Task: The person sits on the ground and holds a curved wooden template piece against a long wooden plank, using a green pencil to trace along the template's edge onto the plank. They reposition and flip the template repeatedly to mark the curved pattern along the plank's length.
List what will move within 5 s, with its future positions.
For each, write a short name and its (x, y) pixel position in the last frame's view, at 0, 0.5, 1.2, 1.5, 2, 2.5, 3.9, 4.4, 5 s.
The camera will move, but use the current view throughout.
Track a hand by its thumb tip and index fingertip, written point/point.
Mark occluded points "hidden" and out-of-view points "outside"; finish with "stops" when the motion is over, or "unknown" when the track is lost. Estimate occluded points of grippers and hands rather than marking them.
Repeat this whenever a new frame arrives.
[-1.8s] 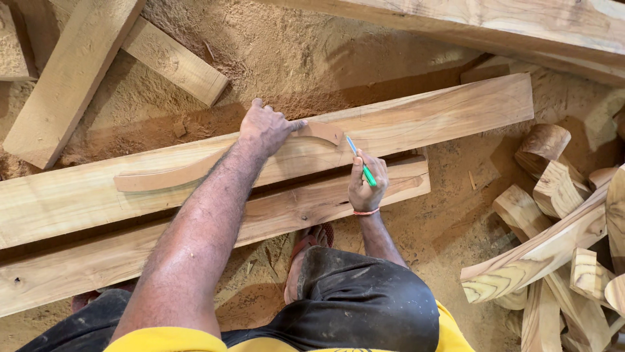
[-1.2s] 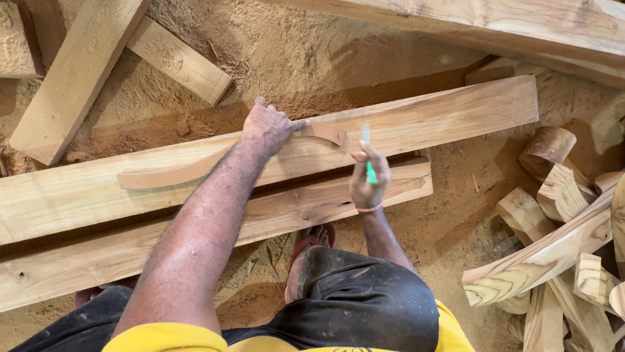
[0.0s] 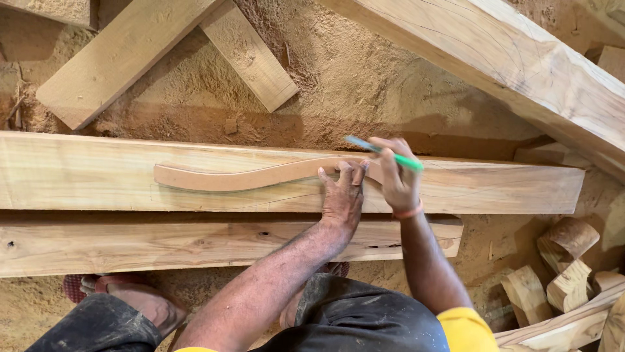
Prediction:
curved wooden template: (269, 175) (269, 176) (275, 175) (278, 175) (277, 177) (278, 180) outside outside outside
green pencil: (385, 153) (304, 156) (380, 150) (390, 150) (426, 177) (449, 200) (443, 276) (403, 239) (394, 239)
left hand: (343, 200)/(361, 166) (347, 199)/(342, 189) (344, 197)/(359, 163) (339, 198)/(355, 163) (325, 199)/(355, 164) (326, 192)/(352, 160) (84, 154)/(88, 141) (85, 146)/(91, 124) (88, 146)/(94, 121)
right hand: (384, 152)/(374, 144) (294, 161)/(294, 160) (371, 149)/(370, 150) (382, 147)/(379, 149) (421, 172)/(414, 175) (451, 191)/(437, 194) (426, 274)/(425, 267) (385, 243)/(384, 226) (381, 245)/(374, 228)

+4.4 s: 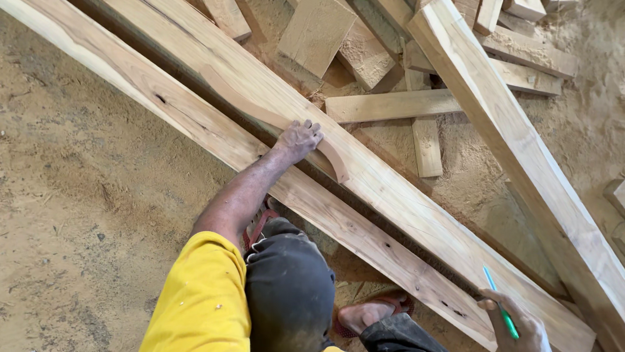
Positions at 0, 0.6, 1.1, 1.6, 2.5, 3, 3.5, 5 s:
curved wooden template: (276, 120) (282, 119) (279, 117) (281, 116) (378, 197) stops
green pencil: (501, 303) (495, 300) (483, 291) (474, 258) (427, 218) (442, 229) (491, 270) (425, 248)
left hand: (310, 139)/(321, 131) (309, 140)/(323, 130) (322, 156)/(327, 122) (291, 165)/(321, 119) (311, 177)/(348, 142) unknown
right hand: (485, 302)/(484, 291) (483, 301)/(477, 288) (469, 295)/(466, 282) (445, 280)/(463, 253) (405, 263)/(426, 220) (416, 275)/(438, 227) (463, 306)/(490, 264) (403, 244)/(417, 237)

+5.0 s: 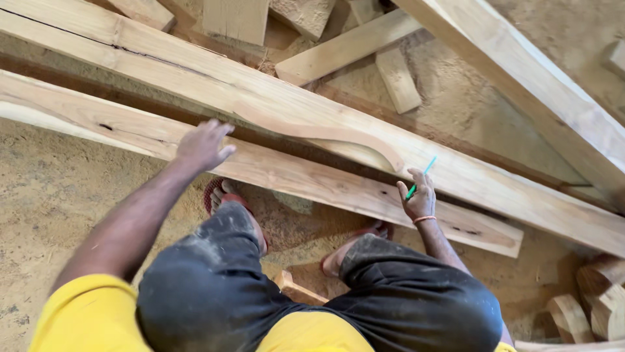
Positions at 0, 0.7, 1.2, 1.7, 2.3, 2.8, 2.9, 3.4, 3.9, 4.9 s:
curved wooden template: (320, 132) (312, 145) (294, 144) (311, 143) (311, 143) (293, 146) (293, 145) (310, 142) (320, 141) (301, 131)
green pencil: (420, 179) (409, 178) (409, 184) (408, 178) (409, 178) (404, 182) (404, 182) (406, 179) (409, 176) (243, 55)
left hand: (241, 150)/(233, 122) (250, 133)/(236, 109) (242, 143)/(227, 123) (264, 133)/(245, 107) (263, 133)/(244, 109) (245, 141)/(228, 120) (244, 141)/(227, 121) (253, 133)/(240, 114) (288, 130)/(250, 116) (297, 129)/(264, 103)
right hand: (398, 181)/(410, 170) (386, 181)/(395, 172) (384, 186)/(397, 178) (388, 180)/(393, 176) (389, 180)/(392, 177) (388, 184)/(388, 180) (389, 185)/(388, 180) (388, 181)/(390, 176) (393, 179)/(394, 174) (218, 58)/(227, 62)

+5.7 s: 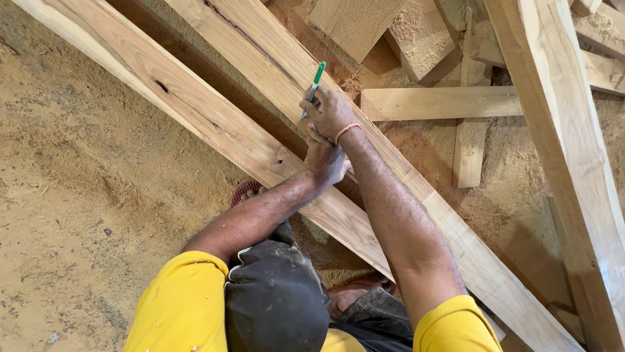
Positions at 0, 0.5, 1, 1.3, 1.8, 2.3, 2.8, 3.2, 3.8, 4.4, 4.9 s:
curved wooden template: (350, 168) (357, 170) (357, 171) (363, 174) (364, 176) (367, 173) (368, 174) (367, 175) (365, 176) (361, 180) (349, 183)
green pencil: (312, 90) (343, 115) (342, 122) (355, 136) (394, 181) (299, 146) (297, 149) (299, 147) (361, 210) (404, 227) (397, 232)
left hand: (352, 161)/(333, 125) (351, 162)/(331, 123) (349, 164)/(326, 121) (350, 165)/(322, 135) (348, 164)/(316, 134) (350, 162)/(325, 132) (343, 160)/(317, 130) (346, 163)/(324, 129) (348, 163)/(320, 135) (337, 167)/(308, 135) (325, 172)/(290, 144)
right hand: (297, 91)/(306, 95) (327, 101)/(322, 101) (323, 117)/(320, 111) (337, 135)/(333, 131) (377, 181)/(374, 178) (292, 169)/(290, 146) (280, 139)/(290, 109) (285, 144)/(291, 113) (358, 205)/(357, 192) (388, 235)/(400, 214) (390, 237)/(391, 225)

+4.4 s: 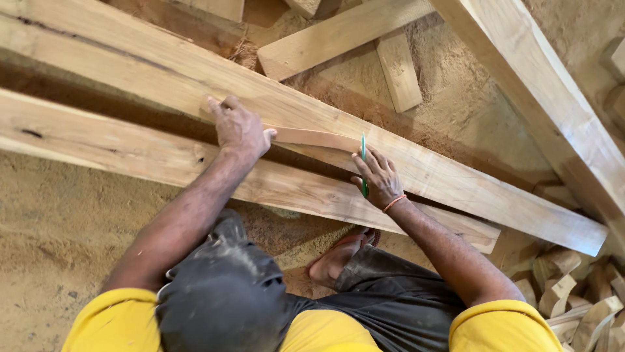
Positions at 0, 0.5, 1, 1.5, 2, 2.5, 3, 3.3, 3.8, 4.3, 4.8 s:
curved wooden template: (305, 137) (294, 144) (296, 146) (279, 147) (279, 146) (281, 147) (276, 148) (276, 148) (274, 148) stops
green pencil: (364, 165) (360, 173) (356, 174) (356, 176) (356, 177) (361, 176) (317, 133) (337, 139) (399, 183) (400, 209) (376, 209)
left hand: (275, 133)/(233, 113) (265, 143)/(218, 129) (276, 163)/(282, 132) (316, 186)/(340, 157) (324, 180)/(343, 156) (328, 178)/(350, 157) (327, 177)/(338, 154) (322, 180)/(339, 155) (302, 176)/(335, 159) (299, 175)/(331, 156) (299, 175)/(330, 155)
right hand: (353, 179)/(355, 154) (356, 180)/(352, 168) (352, 181)/(351, 171) (353, 181)/(351, 174) (351, 180)/(351, 173) (353, 185)/(354, 171) (307, 134)/(305, 133) (326, 143)/(325, 140) (388, 178)/(387, 176) (391, 196)/(388, 197) (370, 202)/(371, 198)

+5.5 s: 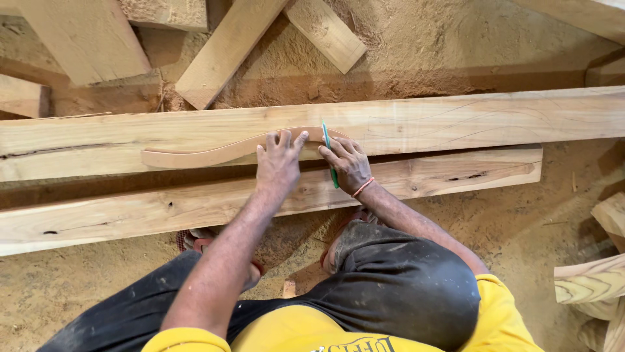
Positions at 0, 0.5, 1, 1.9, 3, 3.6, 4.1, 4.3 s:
curved wooden template: (249, 146) (233, 144) (233, 146) (235, 146) (262, 135) (259, 136) (262, 110) (264, 110)
green pencil: (330, 155) (330, 149) (332, 148) (318, 163) (361, 140) (372, 139) (383, 116) (382, 118)
left hand: (287, 157)/(303, 135) (283, 131)/(307, 130) (290, 129)/(319, 126) (284, 140)/(317, 129) (250, 127)/(281, 112) (164, 149)/(151, 138) (172, 120)/(160, 104) (173, 118)/(159, 104)
right hand: (329, 158)/(320, 147) (328, 153)/(323, 147) (330, 151)/(324, 141) (310, 157)/(310, 151) (349, 146)/(352, 134) (358, 143)/(361, 133) (365, 122)/(370, 111) (362, 122)/(367, 112)

